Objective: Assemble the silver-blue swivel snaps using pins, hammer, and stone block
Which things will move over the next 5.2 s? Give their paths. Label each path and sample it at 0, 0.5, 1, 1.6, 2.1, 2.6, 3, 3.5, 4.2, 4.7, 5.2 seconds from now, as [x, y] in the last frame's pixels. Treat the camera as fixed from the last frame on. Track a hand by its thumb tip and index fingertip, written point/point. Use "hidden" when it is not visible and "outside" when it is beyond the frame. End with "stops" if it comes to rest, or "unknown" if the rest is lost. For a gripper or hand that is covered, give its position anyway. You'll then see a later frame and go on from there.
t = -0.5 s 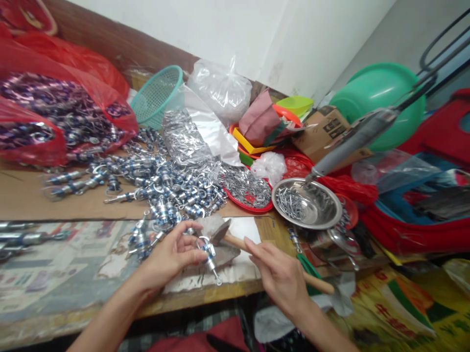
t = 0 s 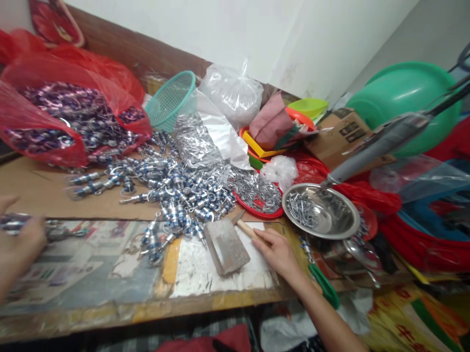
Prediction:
wooden-handled hammer: [266, 244] [281, 258] stops
silver-blue swivel snap: hidden hidden [215, 232] [221, 243] [221, 245] [224, 250] [226, 248] [223, 257] [220, 261] [217, 261] [216, 262]
right hand: [257, 238]/[251, 231] [248, 199]/[248, 196] [261, 195]/[262, 191] [231, 235]/[229, 225] [228, 240]/[229, 225] [226, 255]/[234, 234] [236, 268]/[226, 261] [240, 268]/[223, 264] [262, 208]/[257, 203] [251, 209]/[248, 206] [222, 255]/[210, 251]

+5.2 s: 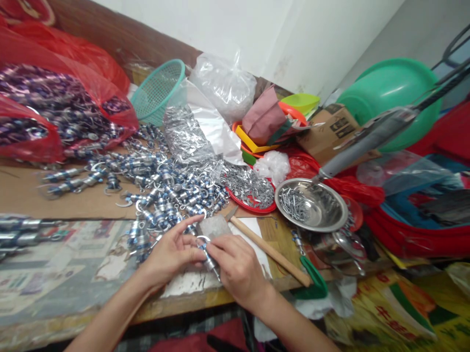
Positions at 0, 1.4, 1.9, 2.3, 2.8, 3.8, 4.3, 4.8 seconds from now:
wooden-handled hammer: [267, 248] [267, 248] [267, 248] [263, 240] [276, 267] [263, 234] stops
silver-blue swivel snap: [209, 259] [208, 258] [209, 259] [209, 257] [208, 258] [214, 255] [212, 251] [213, 251]
left hand: [209, 252]/[203, 218] [210, 252]/[204, 220] [209, 253]/[203, 220] [209, 253]/[203, 220] [208, 252]/[200, 217] [209, 256]/[213, 250] [210, 251]/[211, 232] [207, 245]/[211, 249]
right hand: [214, 252]/[202, 249] [213, 245]/[206, 249] [225, 231]/[216, 227] [255, 241]/[253, 231] [267, 272]/[247, 251] [251, 196]/[252, 192] [217, 244]/[215, 238] [223, 266]/[215, 255]

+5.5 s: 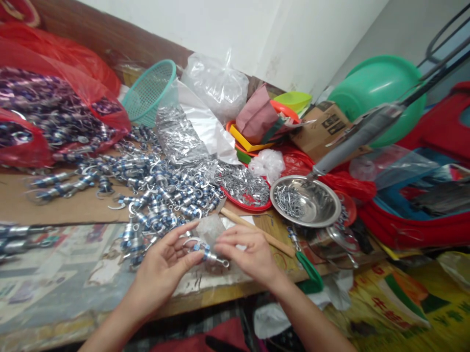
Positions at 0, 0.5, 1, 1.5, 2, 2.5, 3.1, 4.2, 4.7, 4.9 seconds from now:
wooden-handled hammer: [257, 231] [257, 231] [257, 231] [257, 231] [257, 231] [254, 229] [259, 264] [260, 237] stops
left hand: [205, 251]/[197, 223] [207, 251]/[203, 218] [204, 251]/[200, 216] [204, 250]/[201, 217] [204, 250]/[202, 218] [205, 250]/[201, 217] [204, 250]/[199, 217] [205, 252]/[210, 248] [207, 256]/[210, 249] [209, 256]/[212, 259]
right hand: [223, 234]/[218, 233] [244, 199]/[240, 190] [217, 235]/[211, 242] [203, 264]/[203, 270] [203, 266]/[197, 269] [250, 231]/[248, 223] [258, 262]/[238, 246] [251, 197]/[244, 196] [216, 251]/[204, 248] [216, 255]/[203, 251]

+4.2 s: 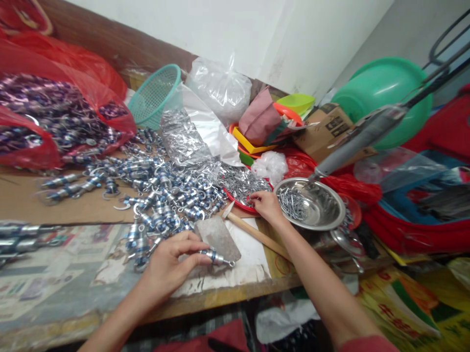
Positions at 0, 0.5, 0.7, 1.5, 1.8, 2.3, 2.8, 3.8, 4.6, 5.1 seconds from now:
wooden-handled hammer: [261, 237] [261, 237] [261, 237] [261, 237] [261, 237] [261, 237] [261, 237] [261, 235] [258, 259] [263, 256]
silver-blue swivel snap: [214, 257] [212, 257] [212, 260] [214, 257] [212, 256] [208, 264] [208, 262] [207, 264] [201, 264] [139, 243]
left hand: [209, 255]/[214, 250] [211, 259]/[213, 251] [212, 259]/[215, 261] [213, 257]/[211, 268] [215, 261]/[212, 239] [213, 261]/[209, 231] [206, 261]/[202, 229] [207, 262]/[202, 231] [194, 255]/[191, 224] unknown
right hand: [254, 200]/[247, 199] [219, 254]/[208, 251] [220, 257]/[207, 253] [230, 266]/[215, 267] [217, 267]/[213, 260] [259, 203]/[254, 195] [225, 231]/[223, 237] [253, 236]/[251, 224] [254, 262]/[247, 239] [251, 215]/[246, 210]

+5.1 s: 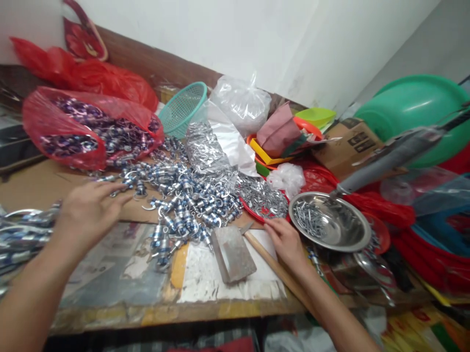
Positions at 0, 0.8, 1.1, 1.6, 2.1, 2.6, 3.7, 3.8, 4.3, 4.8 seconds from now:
silver-blue swivel snap: [169, 243] [90, 204] stops
silver-blue swivel snap: hidden [157, 203] [228, 258] [230, 257] [225, 256] [233, 263] [226, 266] [225, 268] stops
right hand: [267, 226]/[262, 220] [263, 203]/[260, 201] [270, 200]/[267, 192] [242, 231]/[237, 225] [243, 257]/[226, 260] [241, 278]/[231, 271] [255, 221]/[248, 217] [265, 210]/[257, 206] [258, 208]/[256, 207] [257, 211]/[254, 212]

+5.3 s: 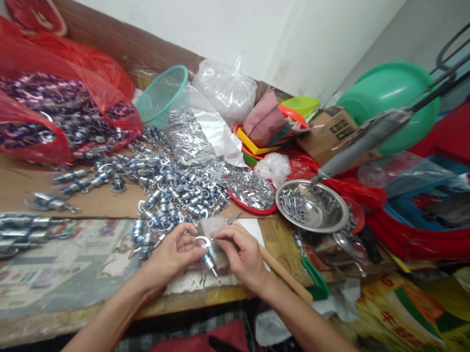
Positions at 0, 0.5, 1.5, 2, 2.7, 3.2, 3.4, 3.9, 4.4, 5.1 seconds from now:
wooden-handled hammer: [272, 261] [272, 261] [272, 261] [261, 247] [265, 263] [261, 239] stops
silver-blue swivel snap: [209, 258] [209, 259] [209, 260] [209, 259] [209, 258] [213, 259] [215, 260] [218, 252] stops
left hand: [209, 247]/[198, 235] [206, 247]/[196, 233] [207, 248]/[195, 231] [206, 248]/[194, 231] [207, 246]/[199, 230] [207, 250]/[207, 247] [209, 249]/[209, 247] [210, 250]/[213, 236] [211, 249]/[214, 233] [209, 247]/[211, 251]
right hand: [222, 240]/[212, 240] [226, 247]/[217, 241] [204, 246]/[198, 244] [253, 245]/[251, 237] [253, 257]/[239, 236] [255, 206]/[250, 203] [255, 200]/[253, 202] [228, 227]/[224, 228] [220, 244]/[215, 241] [224, 262]/[212, 261]

